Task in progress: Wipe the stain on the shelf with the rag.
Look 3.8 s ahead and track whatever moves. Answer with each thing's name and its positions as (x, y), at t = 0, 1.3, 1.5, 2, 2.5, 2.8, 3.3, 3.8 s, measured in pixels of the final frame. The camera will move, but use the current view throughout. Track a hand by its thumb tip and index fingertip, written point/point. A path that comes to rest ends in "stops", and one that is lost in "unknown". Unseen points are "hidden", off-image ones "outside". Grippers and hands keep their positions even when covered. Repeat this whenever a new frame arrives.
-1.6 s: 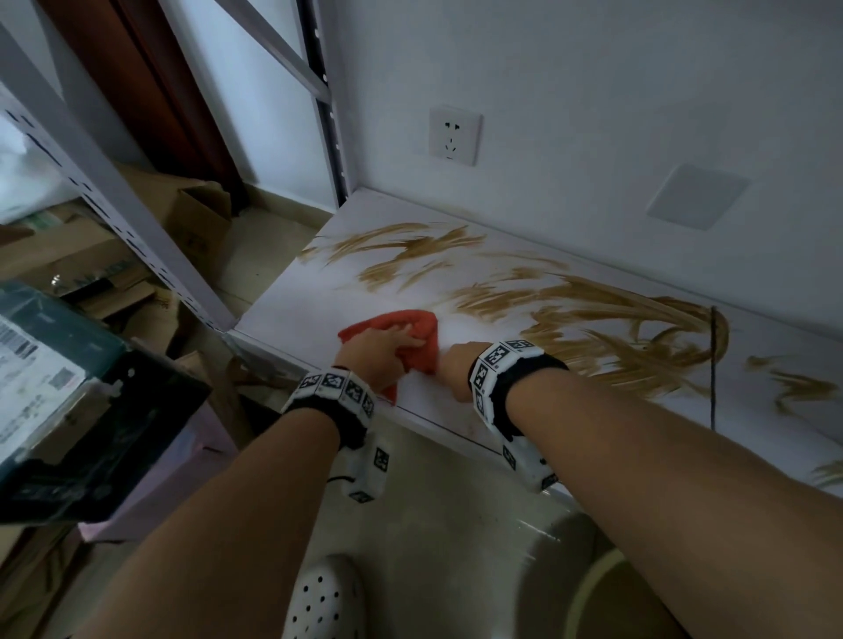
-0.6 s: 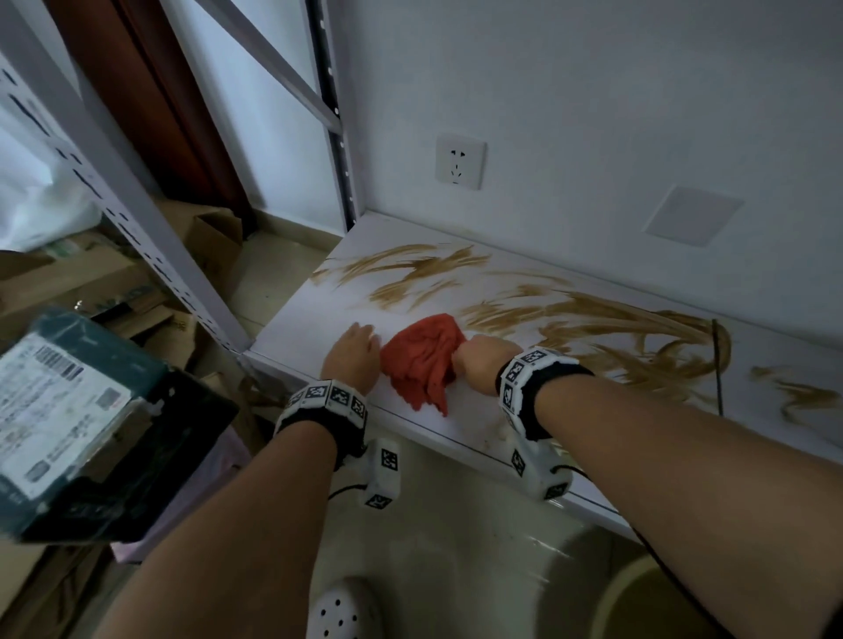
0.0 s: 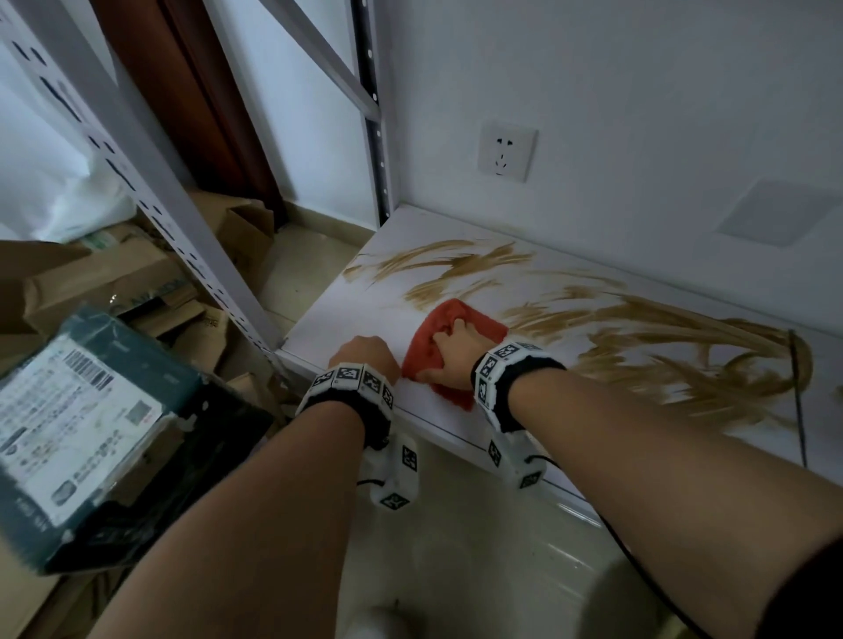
red rag: (450, 347) (473, 309) (450, 333) (445, 293) (408, 321) (469, 293) (409, 322) (449, 323)
left hand: (378, 362)/(375, 369) (356, 316)/(358, 330) (357, 301)/(358, 315) (341, 316)/(343, 308) (350, 316)/(356, 308) (348, 319)/(354, 309) (346, 320)/(352, 305) (353, 314)/(360, 300)
right hand: (420, 377)/(439, 341) (476, 342)/(445, 306) (449, 367)/(416, 342) (449, 327)/(417, 294) (419, 347)/(381, 331) (477, 317)/(442, 292) (420, 349)/(380, 333) (452, 358)/(416, 333)

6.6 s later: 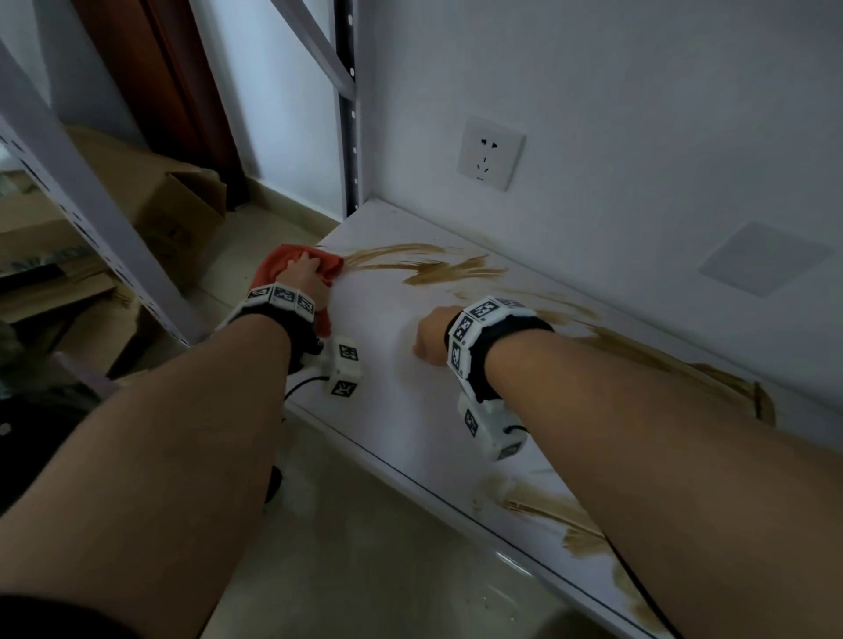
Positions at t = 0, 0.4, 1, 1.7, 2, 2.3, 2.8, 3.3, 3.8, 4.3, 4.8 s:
red rag: (295, 274) (327, 305) (344, 273) (350, 322) (352, 318) (351, 289) (340, 261) (361, 245) (324, 249) (384, 237) (382, 253)
left hand: (327, 285)/(319, 262) (353, 323)/(353, 318) (369, 283)/(366, 263) (302, 300)/(292, 298) (298, 307)/(296, 317) (289, 300)/(284, 308) (286, 283)/(283, 297) (286, 289)/(288, 302) (291, 284)/(293, 291) (291, 287)/(290, 297) (292, 292)/(294, 304)

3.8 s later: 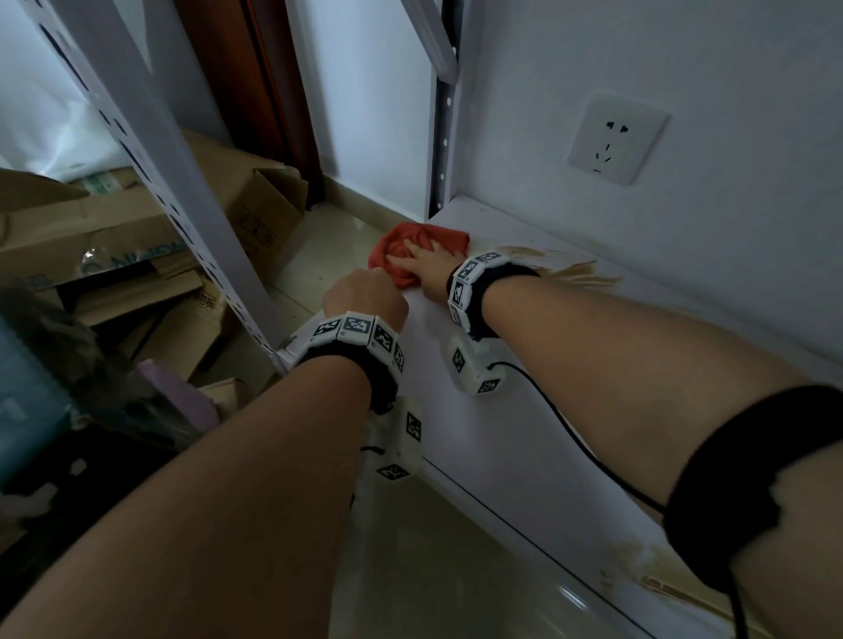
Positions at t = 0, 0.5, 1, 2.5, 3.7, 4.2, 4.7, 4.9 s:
red rag: (415, 250) (480, 238) (477, 257) (455, 276) (540, 286) (544, 318) (485, 311) (484, 352)
left hand: (381, 289)/(380, 296) (379, 292)/(377, 302) (381, 298)/(382, 312) (385, 301)/(385, 311) (386, 316)/(391, 331) unknown
right hand: (425, 278)/(391, 249) (474, 265)/(462, 239) (474, 276)/(460, 256) (444, 299)/(438, 275) (524, 309)/(522, 286) (552, 349)/(524, 317) (477, 342)/(459, 312) (501, 378)/(452, 362)

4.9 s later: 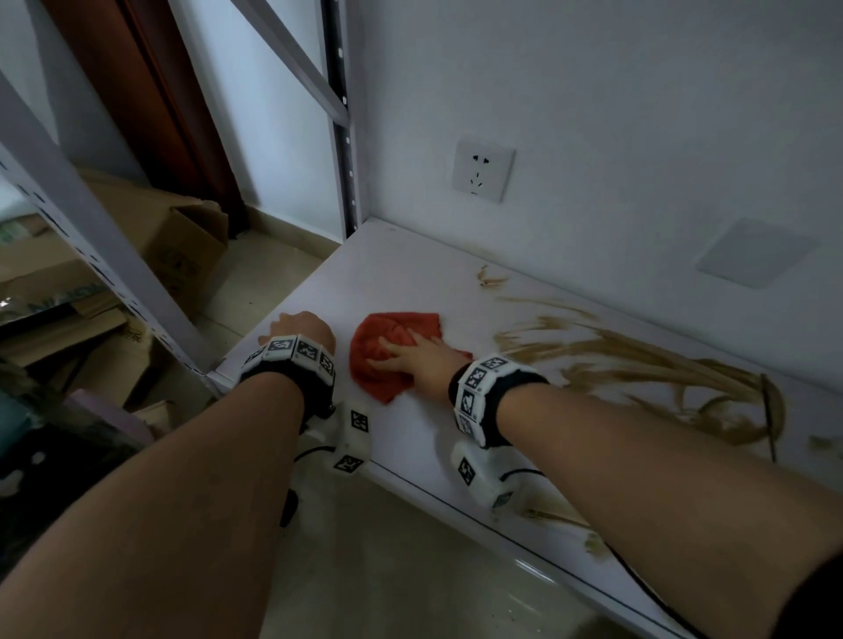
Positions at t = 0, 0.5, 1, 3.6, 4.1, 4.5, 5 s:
red rag: (393, 352) (403, 332) (399, 327) (392, 311) (487, 274) (492, 289) (474, 303)
left hand: (327, 388)/(303, 341) (316, 337)/(303, 334) (328, 331)/(321, 339) (339, 319)/(336, 326) (351, 319)/(351, 328) stops
right hand: (408, 371)/(367, 364) (413, 357)/(379, 336) (400, 351)/(368, 329) (399, 335)/(369, 318) (470, 299)/(460, 275) (479, 317)/(468, 293) (477, 324)/(457, 303)

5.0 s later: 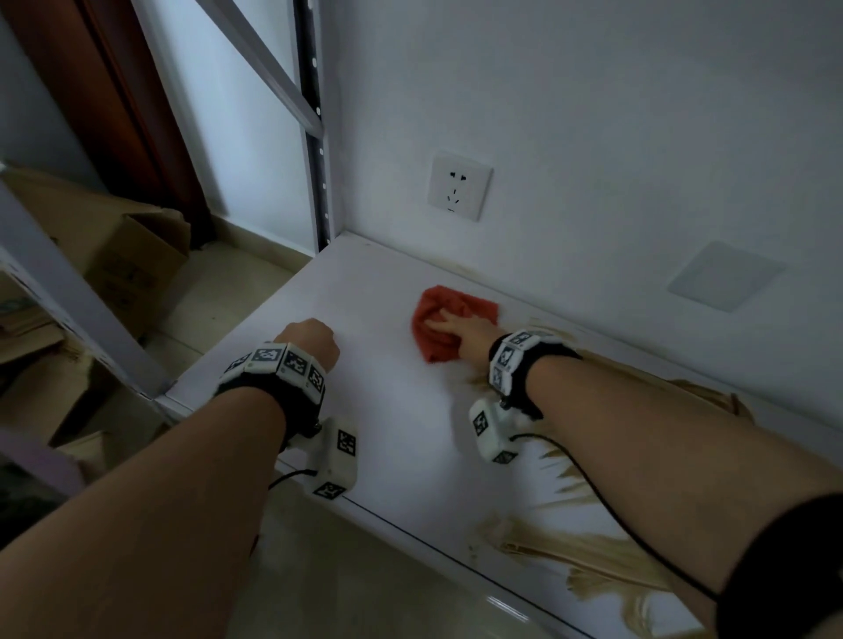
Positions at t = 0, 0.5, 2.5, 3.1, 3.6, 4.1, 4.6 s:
red rag: (450, 321) (381, 362) hidden (392, 359) (306, 395) (371, 364) (357, 447)
left hand: (319, 343)/(322, 347) (316, 343)/(322, 328) unknown
right hand: (453, 344)/(433, 321) (395, 384)/(372, 368) unknown

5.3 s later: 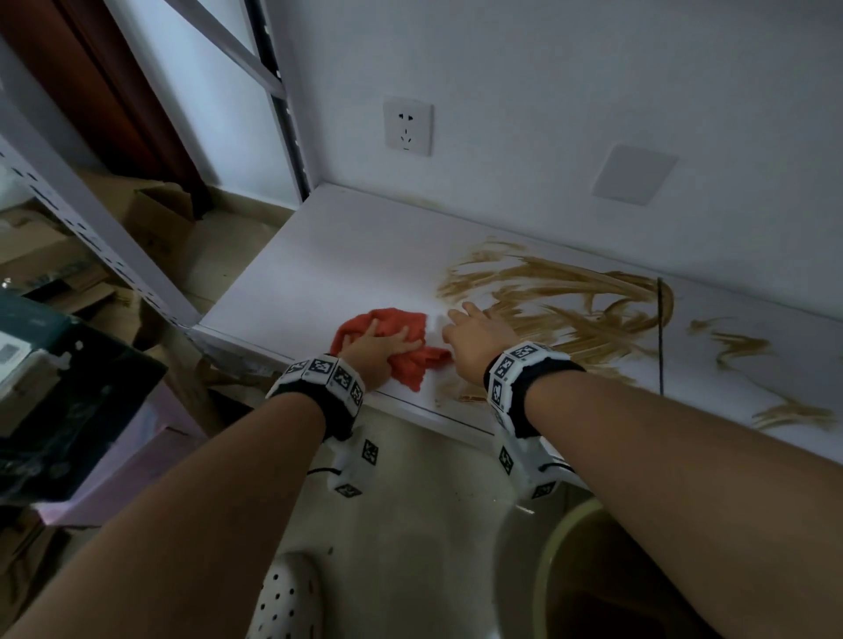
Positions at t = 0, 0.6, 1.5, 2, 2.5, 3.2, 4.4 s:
red rag: (390, 344) (343, 336) (412, 376) (360, 375) (467, 389) (420, 390) (447, 394)
left hand: (387, 362)/(419, 335) (348, 362)/(367, 321) (414, 395)/(427, 362) (366, 394)/(389, 364) (470, 415)/(491, 376) (393, 371)/(411, 342) (355, 379)/(359, 370)
right hand: (465, 351)/(446, 334) (492, 354)/(463, 331) (520, 393)/(487, 373) (539, 405)/(509, 381) (545, 404)/(519, 370) (423, 399)/(421, 353) (446, 424)/(398, 396)

